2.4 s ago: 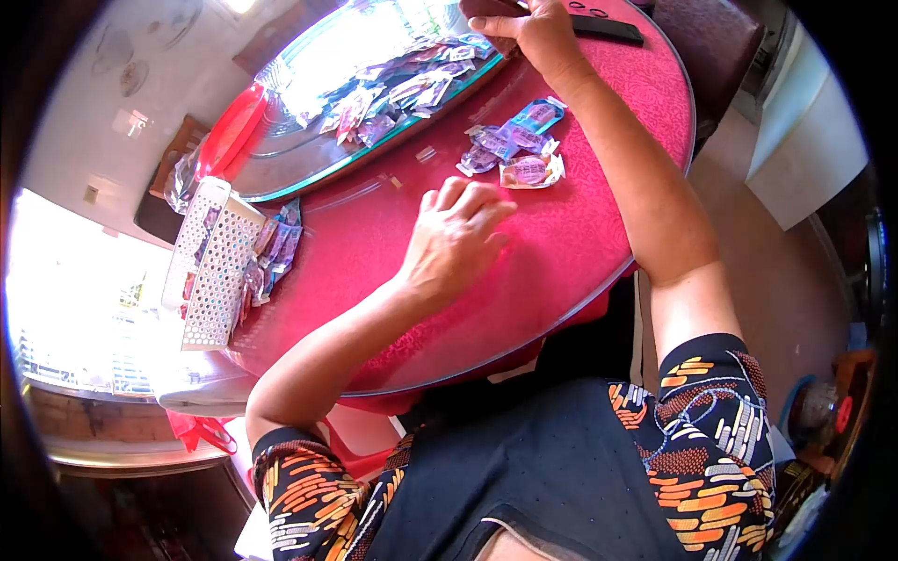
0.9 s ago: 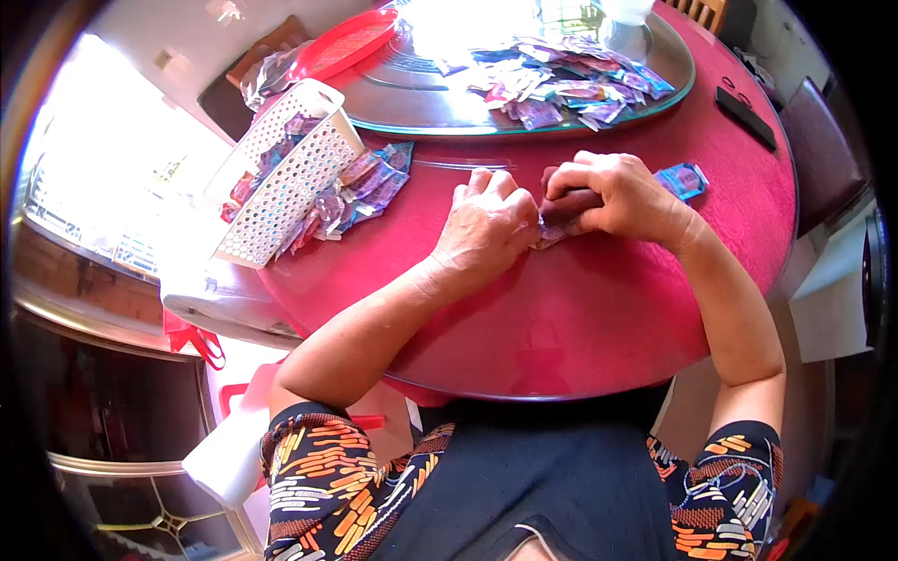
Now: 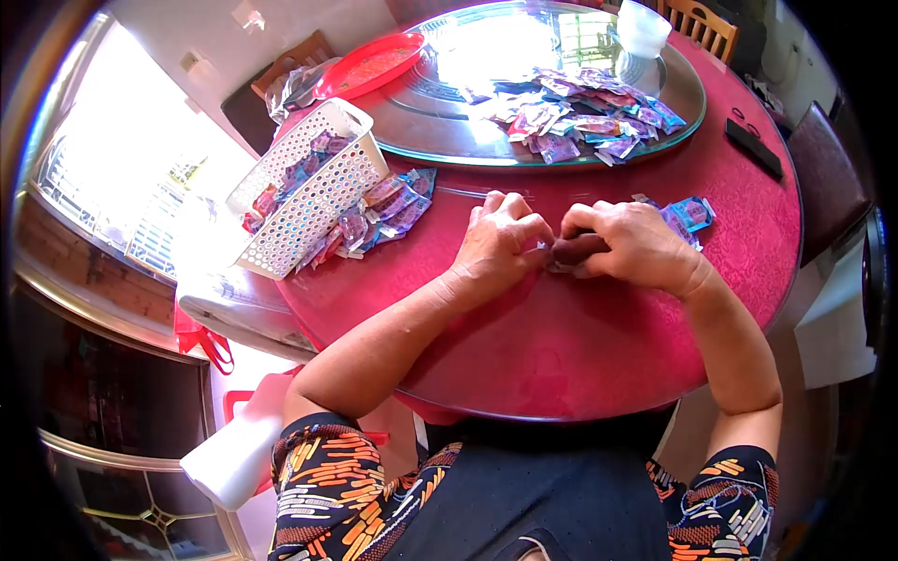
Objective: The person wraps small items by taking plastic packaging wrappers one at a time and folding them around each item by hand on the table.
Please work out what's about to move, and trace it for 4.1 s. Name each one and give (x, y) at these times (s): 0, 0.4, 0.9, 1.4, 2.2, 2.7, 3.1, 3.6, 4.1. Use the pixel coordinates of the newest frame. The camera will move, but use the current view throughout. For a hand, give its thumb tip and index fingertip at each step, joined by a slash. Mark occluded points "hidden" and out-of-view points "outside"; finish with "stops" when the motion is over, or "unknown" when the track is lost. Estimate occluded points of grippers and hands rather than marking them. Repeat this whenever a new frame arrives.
folded dark brown cloth: (578, 248) (577, 250) (557, 266) (556, 257) (560, 262) (560, 263) (593, 241) (568, 229) (560, 235)
purple and white plastic wrapper: (558, 264) (554, 260) hidden hidden hidden hidden (561, 245) (551, 248) (549, 252)
left hand: (543, 256)/(545, 238) (543, 249)/(544, 240) (538, 242)/(535, 236) stops
right hand: (573, 267)/(573, 236) (575, 265)/(574, 233) (555, 284)/(551, 245) (553, 274)/(553, 238) (557, 279)/(553, 247) (563, 281)/(557, 246) (597, 263)/(590, 232) (560, 245)/(565, 221) (557, 253)/(566, 224)

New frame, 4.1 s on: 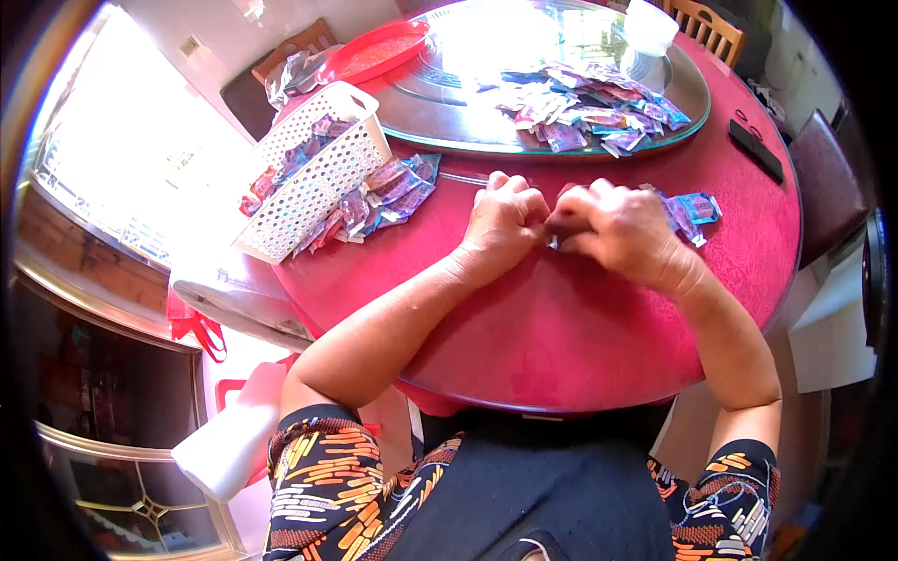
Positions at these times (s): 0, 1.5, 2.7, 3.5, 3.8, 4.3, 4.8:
folded dark brown cloth: (567, 223) (604, 225) (581, 245) (556, 269) (579, 260) (591, 250) (598, 246)
purple and white plastic wrapper: (554, 241) (576, 232) (557, 248) (555, 243) (554, 241) (560, 239) (564, 239)
left hand: (543, 226)/(539, 219) (556, 245)/(554, 233) (540, 230)/(541, 222) (537, 232)/(534, 226) (538, 239)/(536, 229) (537, 245)/(542, 235) (538, 245)/(542, 236)
right hand: (564, 241)/(573, 213) (603, 244)/(604, 211) (578, 263)/(575, 231) (556, 289)/(551, 253) (581, 284)/(569, 242) (585, 273)/(581, 235) (596, 269)/(591, 233)

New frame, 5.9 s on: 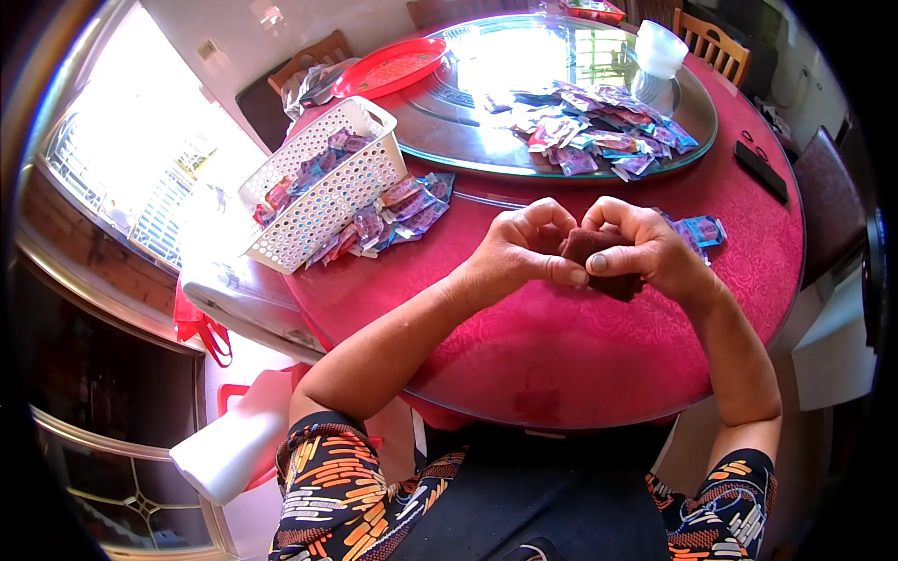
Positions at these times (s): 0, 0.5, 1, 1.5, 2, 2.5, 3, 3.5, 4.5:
left hand: (577, 280)/(578, 234) (572, 284)/(565, 255) (567, 260)/(557, 238) (579, 286)/(571, 261) (574, 295)/(563, 262) (565, 272)/(561, 241) (549, 266)/(549, 254) stops
right hand: (587, 266)/(584, 241) (582, 302)/(578, 252) (574, 295)/(575, 232) (589, 307)/(585, 255) (587, 314)/(578, 258) (583, 283)/(577, 251) (584, 288)/(583, 258) (589, 284)/(587, 252) (616, 288)/(606, 259)

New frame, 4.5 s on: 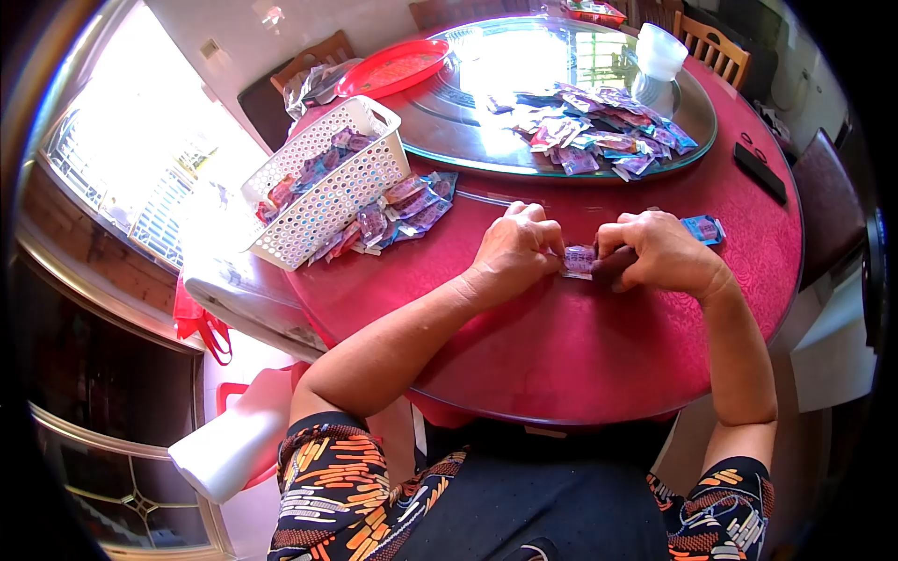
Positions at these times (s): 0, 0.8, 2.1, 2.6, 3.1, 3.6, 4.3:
folded dark brown cloth: (615, 264) (606, 270) (598, 303) (600, 323) (615, 260) (604, 263) (598, 269)
purple and white plastic wrapper: (578, 261) (574, 262) (570, 288) (583, 266) (592, 285) (598, 286) hidden
left hand: (554, 264)/(553, 253) (554, 262)/(554, 252) (567, 270)/(573, 257) (574, 274)/(565, 252) (573, 283)/(569, 263) (571, 279)/(570, 262) (568, 274)/(569, 259)
right hand: (617, 285)/(607, 257) (610, 290)/(596, 261) (606, 331)/(594, 293) (612, 359)/(591, 321) (610, 299)/(604, 256) (606, 292)/(600, 255) (599, 295)/(590, 260)

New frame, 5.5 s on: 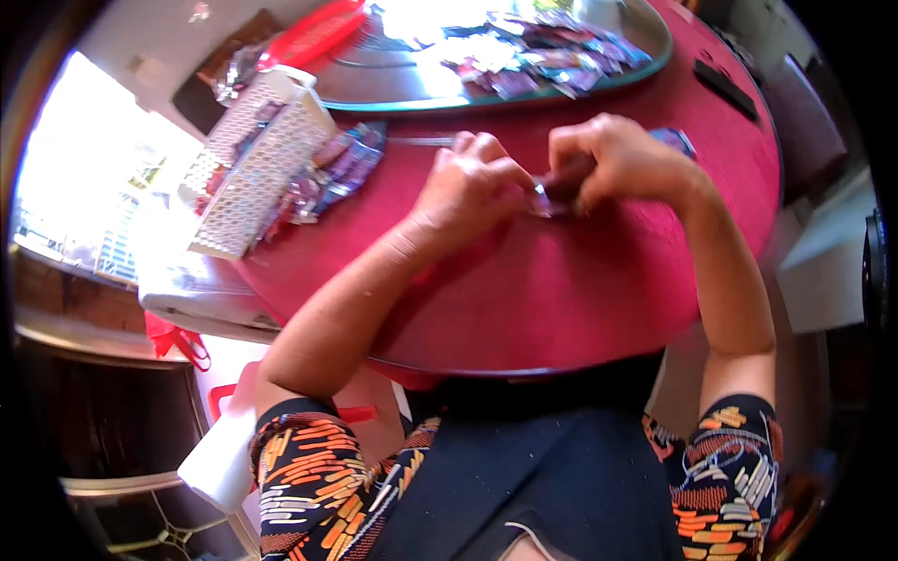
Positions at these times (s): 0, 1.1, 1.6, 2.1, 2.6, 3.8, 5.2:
folded dark brown cloth: (568, 180) (557, 211) (561, 191) (557, 182) (584, 160) (575, 169) (621, 88)
purple and white plastic wrapper: (542, 199) hidden (533, 190) (534, 191) (554, 186) (539, 191) (441, 165)
left hand: (518, 200)/(523, 187) (524, 210)/(520, 191) (528, 211)/(522, 190) (526, 208)/(520, 191) (532, 214)/(529, 198) (514, 204)/(509, 187) (444, 179)/(431, 165)
right hand: (585, 213)/(568, 176) (568, 232)/(552, 202) (575, 215)/(555, 183) (571, 204)/(554, 174) (596, 187)/(580, 153) (590, 192)/(573, 158) (612, 116)/(608, 83)

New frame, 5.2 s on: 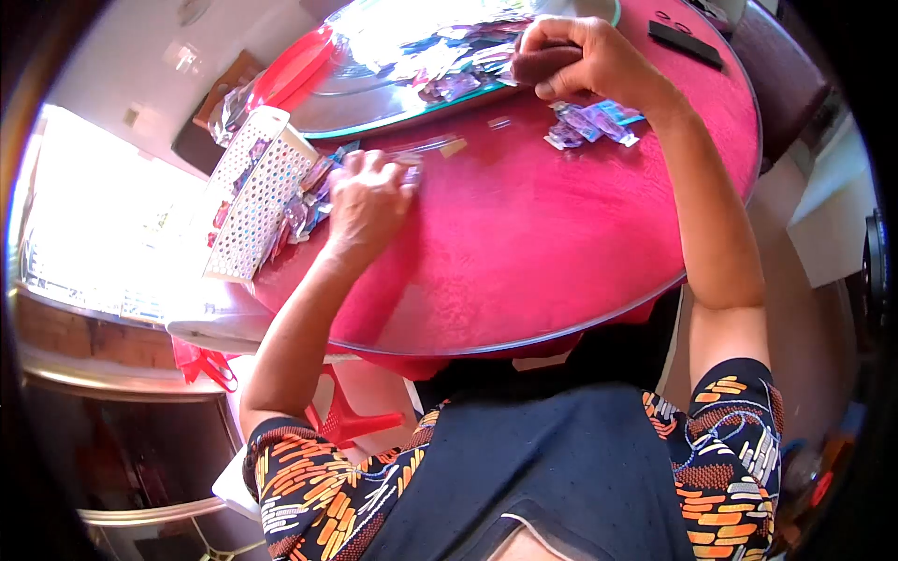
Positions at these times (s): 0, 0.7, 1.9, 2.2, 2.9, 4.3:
folded dark brown cloth: (544, 65) (604, 8) (593, 21) (591, 23) (587, 23) (504, 166)
purple and white plastic wrapper: (406, 173) (347, 184) stops
blue and purple plastic wrapper: (615, 115) (615, 115) (615, 115) (563, 115) hidden (506, 200)
left hand: (411, 184)/(399, 174) (474, 153)/(479, 137) (543, 112)/(537, 104) (545, 123)/(544, 113) (553, 122)/(551, 112) (478, 199)/(481, 187)
right hand: (542, 93)/(530, 64) (597, 20)/outside (575, 26)/(578, 4) (573, 34)/(577, 10) (571, 35)/(575, 12) (522, 183)/(490, 165)

